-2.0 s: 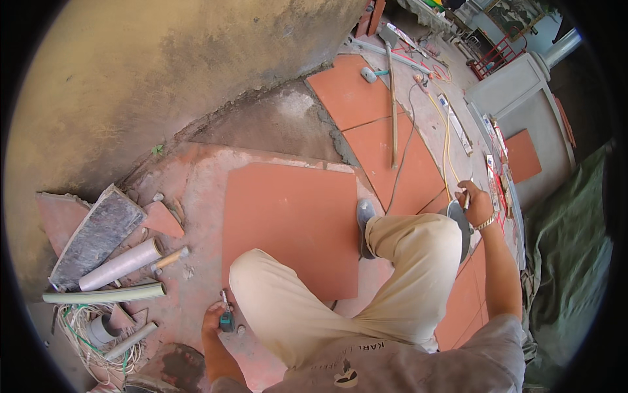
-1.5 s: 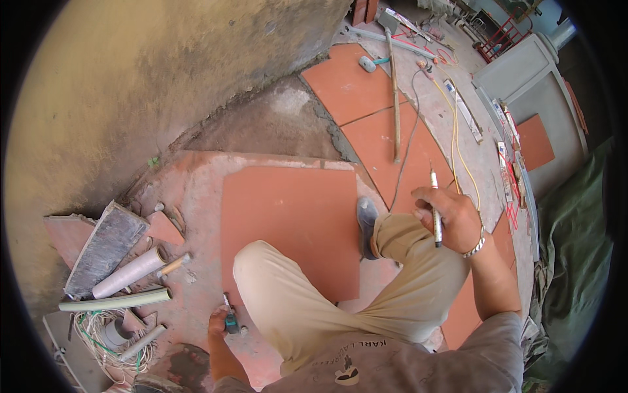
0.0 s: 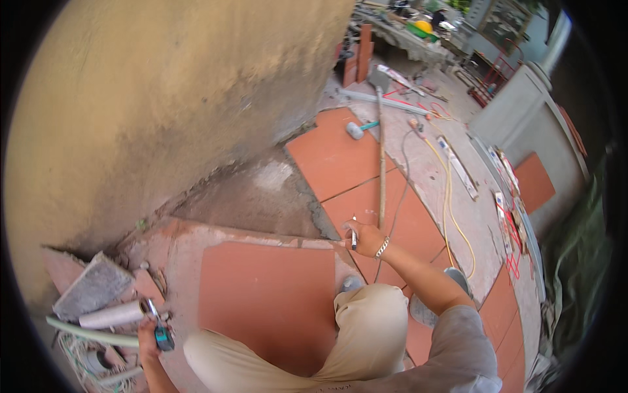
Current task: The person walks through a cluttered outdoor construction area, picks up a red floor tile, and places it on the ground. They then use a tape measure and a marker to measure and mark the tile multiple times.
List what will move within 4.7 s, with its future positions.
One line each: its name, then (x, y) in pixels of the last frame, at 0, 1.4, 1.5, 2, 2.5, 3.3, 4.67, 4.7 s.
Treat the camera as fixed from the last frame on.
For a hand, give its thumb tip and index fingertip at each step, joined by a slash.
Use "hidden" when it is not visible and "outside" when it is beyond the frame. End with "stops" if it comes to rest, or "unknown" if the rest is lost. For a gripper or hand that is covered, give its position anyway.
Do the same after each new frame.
large red floor tile with a cut corner: (267, 298) (260, 305) (258, 305) (264, 311) (253, 311) (187, 312) (195, 302) (195, 302)
teal and black tape measure: (164, 339) (306, 381) (305, 381) (305, 382) (301, 380) (225, 392) (301, 304) (300, 307)
white marker pen: (354, 237) (328, 260) (327, 258) (327, 246) (312, 246) (236, 265) (308, 267) (310, 262)
left hand: (154, 318)/(156, 318) (275, 371)/(288, 380) (274, 371)/(289, 379) (275, 371)/(287, 379) (272, 371)/(283, 377) (199, 380)/(211, 381) (294, 274)/(306, 282) (296, 278)/(307, 285)
right hand: (343, 243)/(345, 228) (325, 269)/(318, 251) (324, 267)/(318, 249) (318, 255)/(322, 247) (302, 255)/(308, 247) (229, 273)/(230, 261) (301, 277)/(299, 270) (302, 274)/(300, 267)

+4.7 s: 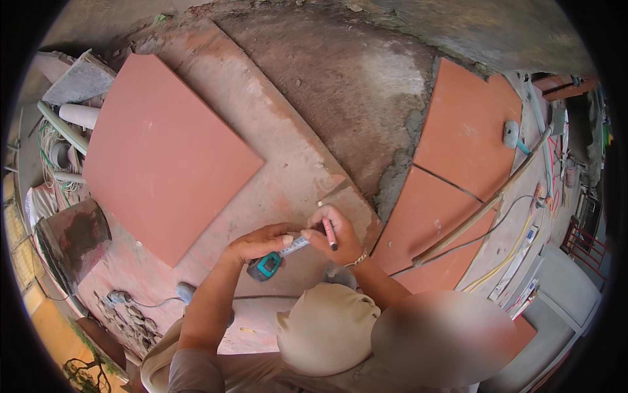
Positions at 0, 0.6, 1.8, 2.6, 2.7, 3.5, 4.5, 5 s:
teal and black tape measure: (265, 266) (203, 250) (213, 259) (240, 282) (240, 282) (248, 281) stops
white marker pen: (329, 230) (333, 208) (271, 254) (426, 147) (427, 142) (446, 113) (448, 121) (453, 120)
left hand: (292, 238)/(301, 237) (210, 223)/(214, 228) (223, 234)/(227, 236) (253, 265)/(254, 268) (250, 266)/(252, 269) (253, 259)/(252, 261) stops
right hand: (305, 234)/(312, 223) (323, 210)/(329, 200) (262, 262)/(261, 251) (416, 141)/(419, 142) (417, 135)/(421, 136) (436, 103)/(439, 105) (439, 111)/(440, 113) (442, 111)/(444, 112)

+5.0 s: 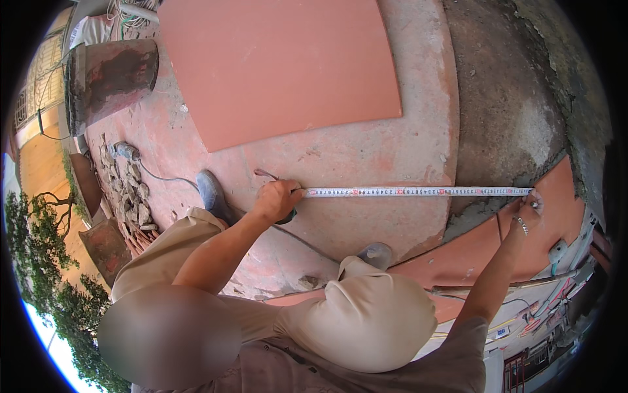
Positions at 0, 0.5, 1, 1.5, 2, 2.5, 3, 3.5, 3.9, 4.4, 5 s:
teal and black tape measure: (286, 213) (285, 214) (281, 211) (277, 210) stops
white marker pen: (535, 204) (533, 204) (527, 203) (522, 200) stops
left hand: (303, 192)/(296, 192) (302, 192)/(294, 192) (298, 191)/(292, 192) (294, 189)/(286, 188) (293, 189)/(286, 187) (291, 188)/(284, 187) stops
right hand: (533, 190)/(533, 191) (532, 189)/(531, 192) (530, 188)/(530, 190) (524, 187)/(525, 187) stops

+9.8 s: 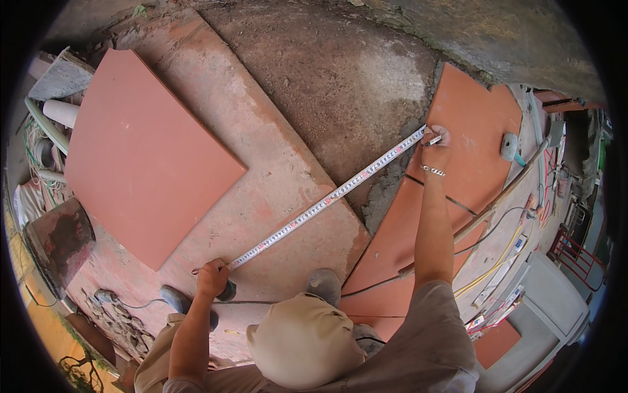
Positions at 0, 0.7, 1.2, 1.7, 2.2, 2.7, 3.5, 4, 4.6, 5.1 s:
teal and black tape measure: (227, 290) (230, 280) (319, 228) (324, 218) (161, 234) (141, 293) (138, 266) (147, 282) stops
white marker pen: (434, 140) (434, 140) (434, 140) (432, 141) (382, 160) (335, 191) (283, 291) (197, 207) (198, 232) (192, 242)
left hand: (229, 267)/(225, 270) (241, 259)/(238, 262) (335, 198)/(332, 201) (338, 185)/(333, 189) (171, 200)/(177, 199) (139, 274)/(143, 275) (145, 261)/(145, 266) (148, 266)/(151, 269) (151, 262)/(155, 261) (152, 262)/(156, 263)
right hand: (426, 128)/(430, 127) (426, 128)/(430, 126) (426, 127)/(430, 127) (424, 127)/(429, 126) (362, 147)/(366, 137) (313, 184)/(320, 171) (274, 297)/(278, 282) (182, 203)/(188, 182) (186, 227)/(187, 214) (184, 241)/(187, 232)

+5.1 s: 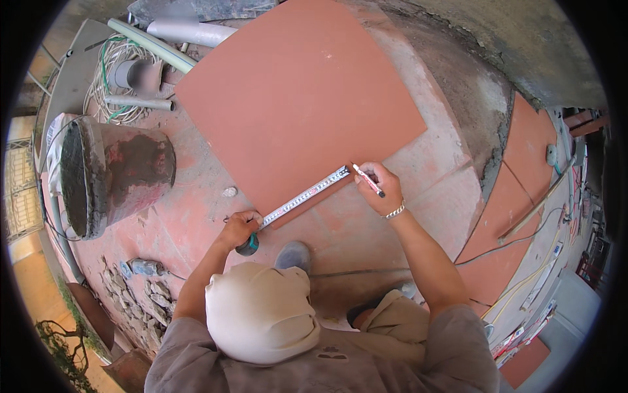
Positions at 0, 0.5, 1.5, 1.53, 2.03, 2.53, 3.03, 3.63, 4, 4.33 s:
white marker pen: (369, 181) (376, 187) (369, 200) (369, 196) stops
right hand: (360, 179)/(362, 171) (369, 185)/(371, 178) (363, 196)/(366, 192) (363, 195)/(367, 191) (363, 196)/(367, 191) (363, 194)/(366, 190) stops

